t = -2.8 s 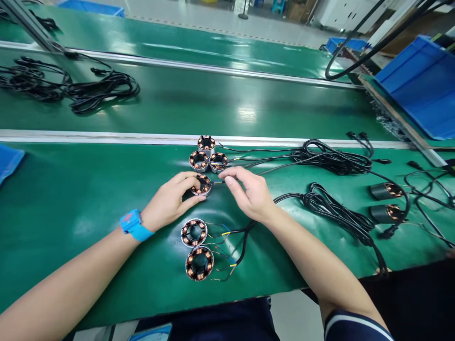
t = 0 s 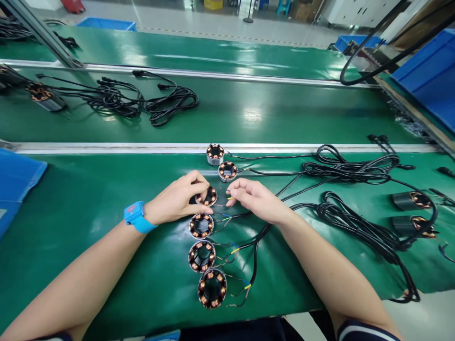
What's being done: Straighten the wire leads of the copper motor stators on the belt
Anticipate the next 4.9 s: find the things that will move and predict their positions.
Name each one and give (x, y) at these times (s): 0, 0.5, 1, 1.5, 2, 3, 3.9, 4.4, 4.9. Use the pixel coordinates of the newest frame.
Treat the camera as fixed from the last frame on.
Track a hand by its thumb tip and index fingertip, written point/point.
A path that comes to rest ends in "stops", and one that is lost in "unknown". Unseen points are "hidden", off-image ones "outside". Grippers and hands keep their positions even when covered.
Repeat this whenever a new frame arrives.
copper motor stator: (213, 288) (213, 288) (213, 288) (213, 288) (213, 288) (213, 288) (213, 288) (216, 263) (243, 219)
copper motor stator: (202, 256) (202, 256) (202, 256) (202, 256) (202, 256) (202, 256) (202, 256) (210, 237) (252, 199)
copper motor stator: (201, 225) (201, 225) (201, 225) (201, 225) (201, 225) (201, 225) (201, 225) (202, 214) (247, 175)
copper motor stator: (206, 196) (201, 202) (201, 202) (201, 202) (201, 202) (201, 202) (201, 202) (204, 191) (263, 184)
copper motor stator: (227, 171) (225, 175) (221, 180) (217, 183) (217, 183) (217, 183) (217, 183) (233, 189) (277, 197)
copper motor stator: (215, 153) (215, 153) (215, 153) (214, 152) (214, 155) (213, 164) (212, 167) (225, 175) (282, 175)
large bundle of black power cables: (348, 168) (348, 168) (348, 168) (348, 168) (348, 168) (340, 173) (345, 196) hidden hidden
left hand: (213, 208)/(201, 202) (221, 178)/(221, 179) (219, 185)/(216, 186) (215, 160)/(209, 141) (217, 164)/(214, 138) (222, 175)/(222, 162) (238, 308)/(223, 252) (226, 270)/(241, 230) (249, 230)/(275, 205)
right hand: (230, 190)/(231, 193) (237, 160)/(235, 175) (233, 155)/(233, 175) (245, 142)/(241, 149) (236, 140)/(233, 153) (328, 159)/(333, 158) (355, 210)/(348, 182) unknown

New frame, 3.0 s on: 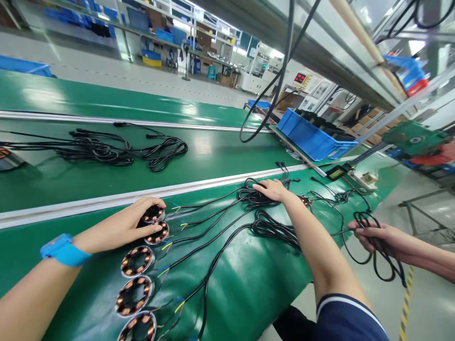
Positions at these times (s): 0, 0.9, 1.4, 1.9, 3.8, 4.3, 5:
copper motor stator: outside outside (161, 336) (190, 263) hidden hidden hidden
copper motor stator: (137, 330) (137, 330) (150, 302) (196, 237) hidden hidden hidden
copper motor stator: (134, 296) (134, 296) (136, 279) (187, 217) hidden hidden hidden
copper motor stator: (137, 261) (137, 261) (140, 247) (206, 220) hidden hidden hidden
copper motor stator: (157, 232) (157, 232) (176, 234) (221, 228) hidden hidden hidden
copper motor stator: (151, 214) (147, 220) (162, 224) (218, 209) (287, 188) (288, 193) hidden
copper motor stator: hidden hidden hidden hidden hidden (140, 152) (153, 157)
copper motor stator: hidden hidden hidden hidden hidden (127, 146) (144, 145)
large bundle of black power cables: (259, 196) (264, 213) hidden hidden (333, 288) hidden hidden
left hand: (162, 223)/(163, 208) outside/(160, 316) outside/(186, 279) (198, 274)/(218, 238) (274, 212)/(286, 193) (196, 162)/(188, 153) (161, 163)/(151, 162)
right hand: (253, 186)/(259, 183) (277, 220)/(269, 200) unknown

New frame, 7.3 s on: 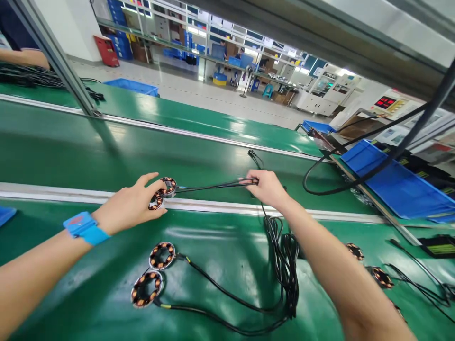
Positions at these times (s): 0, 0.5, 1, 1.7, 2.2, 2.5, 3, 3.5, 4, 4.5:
copper motor stator: (147, 288) (147, 288) (147, 288) (147, 288) (147, 288) (147, 288) (147, 288) outside outside outside
copper motor stator: (162, 255) (162, 255) (162, 255) (162, 255) (162, 255) (162, 255) (162, 255) (158, 304) (173, 303) (173, 303)
copper motor stator: (156, 200) (177, 233) (154, 262) (154, 262) (154, 262) (154, 262) (154, 262) (170, 271) (187, 271) (187, 271)
copper motor stator: (167, 187) (191, 218) (165, 237) (168, 234) (171, 235) (170, 238) (170, 238) (180, 241) (192, 244) (192, 244)
coiled black power cables: (287, 270) (287, 270) (287, 270) (287, 270) (287, 270) (287, 270) (287, 270) (287, 279) (295, 282) (291, 269)
coiled black power cables: (269, 204) (284, 251) (284, 247) (284, 247) (284, 247) (284, 247) (284, 247) (281, 248) (282, 249) (283, 242)
left hand: (164, 204)/(164, 188) (186, 241)/(189, 221) (149, 238)/(161, 215) (172, 244)/(171, 241) (168, 248)/(171, 247) (160, 225)/(169, 214) (146, 235)/(163, 216) (147, 260)/(172, 232) (141, 241)/(156, 226) (140, 246)/(155, 231)
right hand: (241, 179)/(250, 188) (278, 309)/(277, 290) (287, 335)/(289, 313) (208, 269)/(210, 253) (194, 256)/(190, 254) (255, 265)/(267, 236) (244, 333)/(251, 277) (264, 340)/(267, 329) outside (295, 282)/(292, 246)

